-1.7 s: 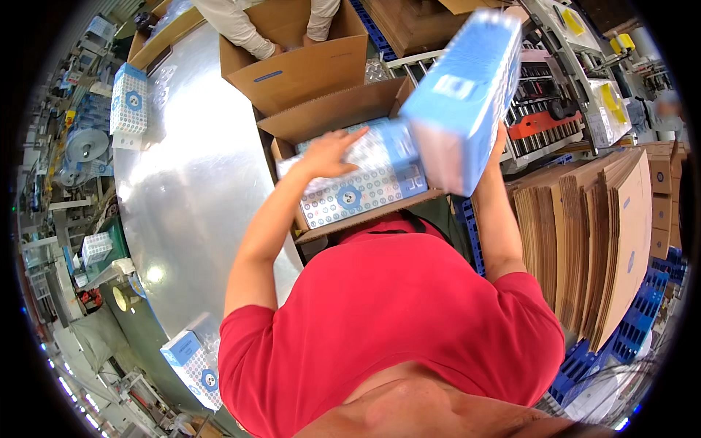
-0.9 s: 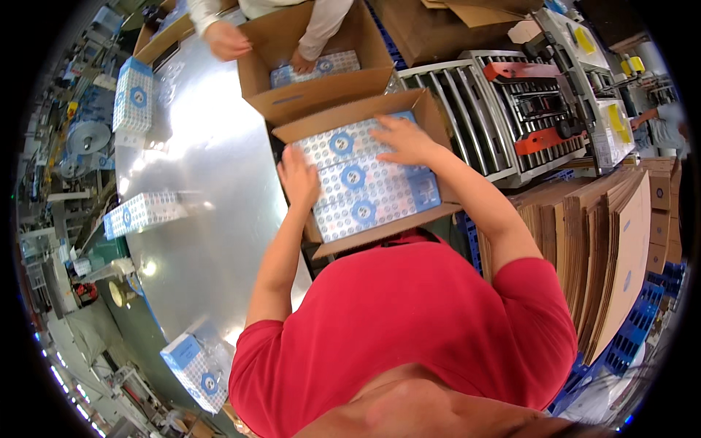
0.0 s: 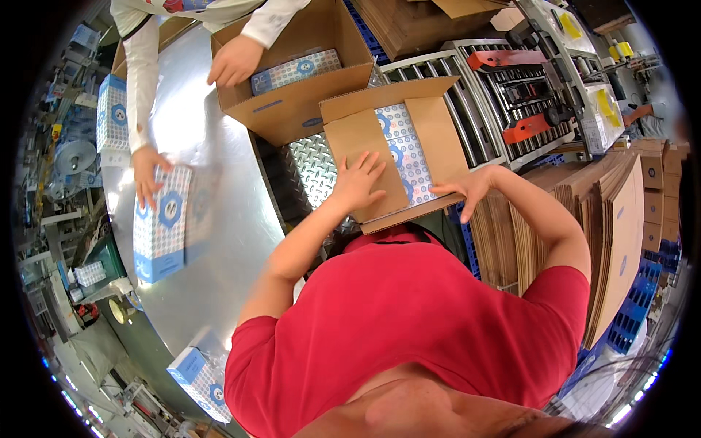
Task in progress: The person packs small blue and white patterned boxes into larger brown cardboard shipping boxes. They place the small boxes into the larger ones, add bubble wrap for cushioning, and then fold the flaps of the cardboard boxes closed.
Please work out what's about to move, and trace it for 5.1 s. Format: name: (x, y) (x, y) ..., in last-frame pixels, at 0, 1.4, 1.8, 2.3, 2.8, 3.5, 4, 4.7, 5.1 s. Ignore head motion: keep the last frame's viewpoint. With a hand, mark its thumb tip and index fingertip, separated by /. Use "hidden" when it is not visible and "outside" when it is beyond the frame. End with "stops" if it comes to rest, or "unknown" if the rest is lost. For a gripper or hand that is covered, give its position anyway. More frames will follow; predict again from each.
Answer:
brown cardboard shipping box: (394, 153) (536, 73) (546, 87) (546, 87) hidden hidden hidden hidden hidden
brown cardboard shipping box: (619, 241) (619, 241) (619, 241) (621, 244) (522, 177) (475, 175) (417, 173) (370, 185) (383, 171)
left hand: (383, 194)/(380, 165) (492, 74)/(470, 59) (413, 181)/(413, 175) (370, 189)/(367, 181) (400, 135)/(405, 130) (326, 191)/(318, 184) (269, 212)/(248, 171) (286, 205)/(273, 160) (286, 200)/(295, 190)
right hand: (462, 215)/(431, 174) (501, 88)/(506, 76) (519, 201)/(521, 196) (602, 227)/(606, 217) (443, 239)/(446, 221) (469, 186)/(474, 167) (366, 217)/(375, 202) (346, 82)/(357, 59) (422, 139)/(430, 110)

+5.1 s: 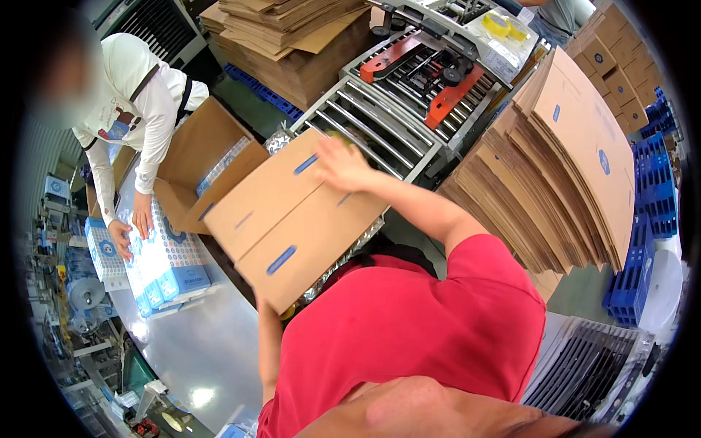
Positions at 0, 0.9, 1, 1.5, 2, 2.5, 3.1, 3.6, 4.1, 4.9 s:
brown cardboard shipping box: (294, 219) (325, 190) (333, 177) (317, 209) (297, 217) (272, 236) (250, 245) stops
blue and white patterned box: hidden hidden hidden (153, 335) (153, 335) (149, 339) (222, 311) (222, 316) (219, 321) (327, 143)
blue and white patterned box: hidden hidden hidden hidden (116, 387) (116, 387) (116, 387) (143, 332) (179, 324) (300, 263)
left hand: (247, 271)/(257, 261) (362, 214)/(348, 197) (324, 210)/(320, 189) (267, 293)/(245, 285) (289, 270)/(284, 278) (154, 319)/(141, 331) (198, 330)/(179, 326) (154, 306)/(152, 305) (191, 311)/(165, 296) (297, 270)/(293, 238)
right hand: (319, 176)/(317, 149) (335, 193)/(321, 161) (350, 178)/(332, 148) (372, 159)/(346, 132) (348, 172)/(318, 146) (324, 193)/(290, 170) (227, 296)/(201, 308) (227, 300)/(202, 309) (225, 309)/(207, 320) (361, 151)/(342, 151)

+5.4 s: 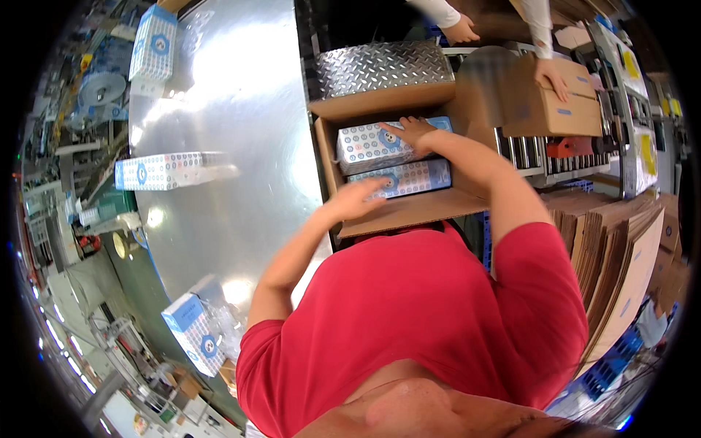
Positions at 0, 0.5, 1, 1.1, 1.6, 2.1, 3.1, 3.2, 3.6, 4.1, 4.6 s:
blue and white patterned box: (389, 142) (392, 163) (384, 180) (384, 180) (384, 180) (384, 180) hidden hidden hidden hidden hidden
blue and white patterned box: (162, 171) (162, 172) (205, 230) (205, 237) (193, 234) (247, 231) (524, 116) (389, 133) (386, 130) (394, 129) (394, 129)
blue and white patterned box: hidden (96, 209) (96, 209) (96, 209) (143, 186) (212, 206) (376, 182) (382, 183) (404, 189) stops
left hand: (382, 201)/(386, 180) (160, 152)/(138, 170) (291, 229)/(258, 192) (274, 219)/(244, 196) (155, 156)/(153, 157) (212, 193)/(183, 172) (413, 166)/(410, 147) (403, 160)/(398, 144) (356, 193)/(348, 174) (258, 322)/(231, 329) (237, 309)/(228, 305)
right hand: (417, 147)/(381, 125) (406, 166)/(389, 154) (295, 179)/(251, 181) (295, 190)/(255, 188) (299, 195)/(255, 188) (294, 190)/(260, 194) (510, 188)/(520, 142) (461, 171)/(447, 126) (413, 136)/(381, 119) (402, 131)/(389, 114) (439, 138)/(427, 126)

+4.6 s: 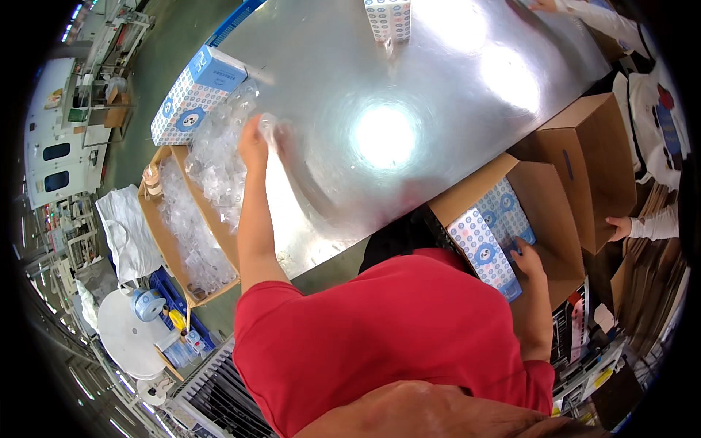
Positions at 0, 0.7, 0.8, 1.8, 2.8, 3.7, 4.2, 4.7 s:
blue and white patterned box: hidden outside outside outside outside (489, 63) (455, 115) (577, 323)
blue and white patterned box: (388, 20) (388, 20) (388, 20) (388, 20) (388, 20) (441, 74) (406, 58) (543, 172)
small clear plastic packet: (267, 129) (490, 189) (504, 194) hidden hidden hidden hidden hidden
left hand: (256, 129)/(256, 116) (467, 181)/(474, 173) (481, 181)/(485, 183) (481, 201)/(494, 186) (415, 195)/(424, 187) (434, 73)/(421, 52) (421, 72)/(445, 29) (476, 159)/(511, 97)
right hand: (513, 252)/(517, 237) (503, 182)/(499, 185) (514, 193)/(511, 196) (494, 218)/(509, 208) (481, 227)/(478, 207) (492, 126)/(475, 122) (469, 131)/(437, 93) (561, 354)/(569, 326)

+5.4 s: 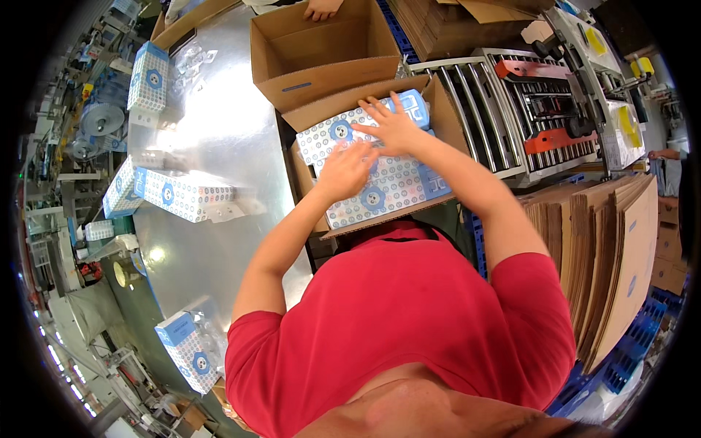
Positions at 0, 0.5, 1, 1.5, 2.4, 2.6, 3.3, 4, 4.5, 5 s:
brown cardboard shipping box: (372, 159) (385, 163) (417, 157) (422, 148) (541, 86) (558, 86) (575, 103) hidden hidden hidden
brown cardboard shipping box: (627, 268) (627, 268) (627, 268) (627, 268) (627, 268) (627, 268) (631, 267) (469, 115) (423, 161) (352, 156)
blue and white patterned box: (378, 170) (390, 152) (390, 152) hidden hidden hidden hidden hidden hidden hidden
left hand: (365, 169)/(369, 147) (323, 152)/(306, 140) (344, 167)/(346, 149) (412, 106)/(422, 83) (501, 90)/(476, 75) (517, 84)/(497, 67) (384, 204)/(379, 200) (334, 133)/(339, 119) (352, 154)/(348, 139) (296, 188)/(272, 171)
right hand: (375, 147)/(354, 125) (461, 101)/(477, 86) (436, 161)/(442, 119) (456, 164)/(485, 128) (525, 83)/(534, 72) (529, 90)/(534, 79) (609, 241)/(620, 228) (449, 220)/(454, 200) (480, 157)/(483, 126) (438, 203)/(443, 196)

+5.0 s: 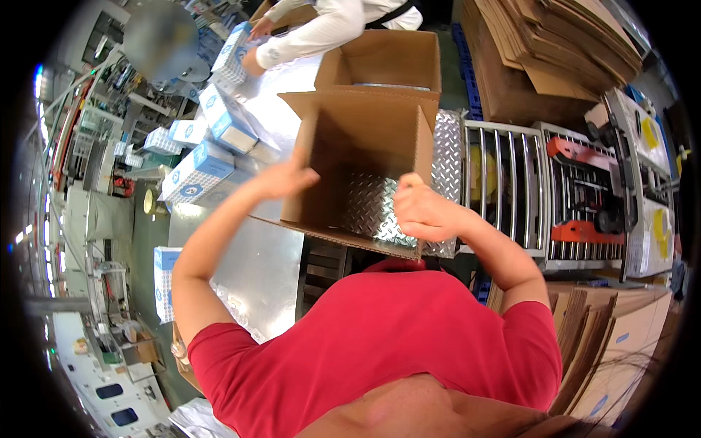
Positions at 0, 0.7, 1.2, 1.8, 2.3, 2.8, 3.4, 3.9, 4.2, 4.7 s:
brown cardboard shipping box: (356, 170) (387, 182) (442, 171) (425, 194) (389, 183) (363, 162) stops
blue and white patterned box: (197, 173) (197, 173) (197, 173) (197, 173) (175, 178) (196, 174) (219, 188) (197, 179) (428, 95) (460, 121)
blue and white patterned box: hidden hidden hidden (203, 124) (203, 124) (203, 124) (203, 159) (232, 186) (262, 142) (374, 232)
left hand: (308, 181)/(299, 163) (317, 167)/(336, 167) (381, 217)/(388, 179) (376, 218)/(354, 200) (214, 183)/(202, 160) (248, 199)/(242, 178) (209, 146)/(205, 145) (235, 195)/(221, 166) (243, 175)/(218, 151) (371, 233)/(387, 212)
right hand: (403, 229)/(416, 228) (427, 195)/(425, 164) (532, 209)/(513, 206) (501, 205)/(502, 178) (441, 193)/(445, 172) (307, 180)/(286, 143) (290, 195)/(262, 180) (284, 196)/(257, 187) (476, 139)/(462, 124) (471, 184)/(478, 158)

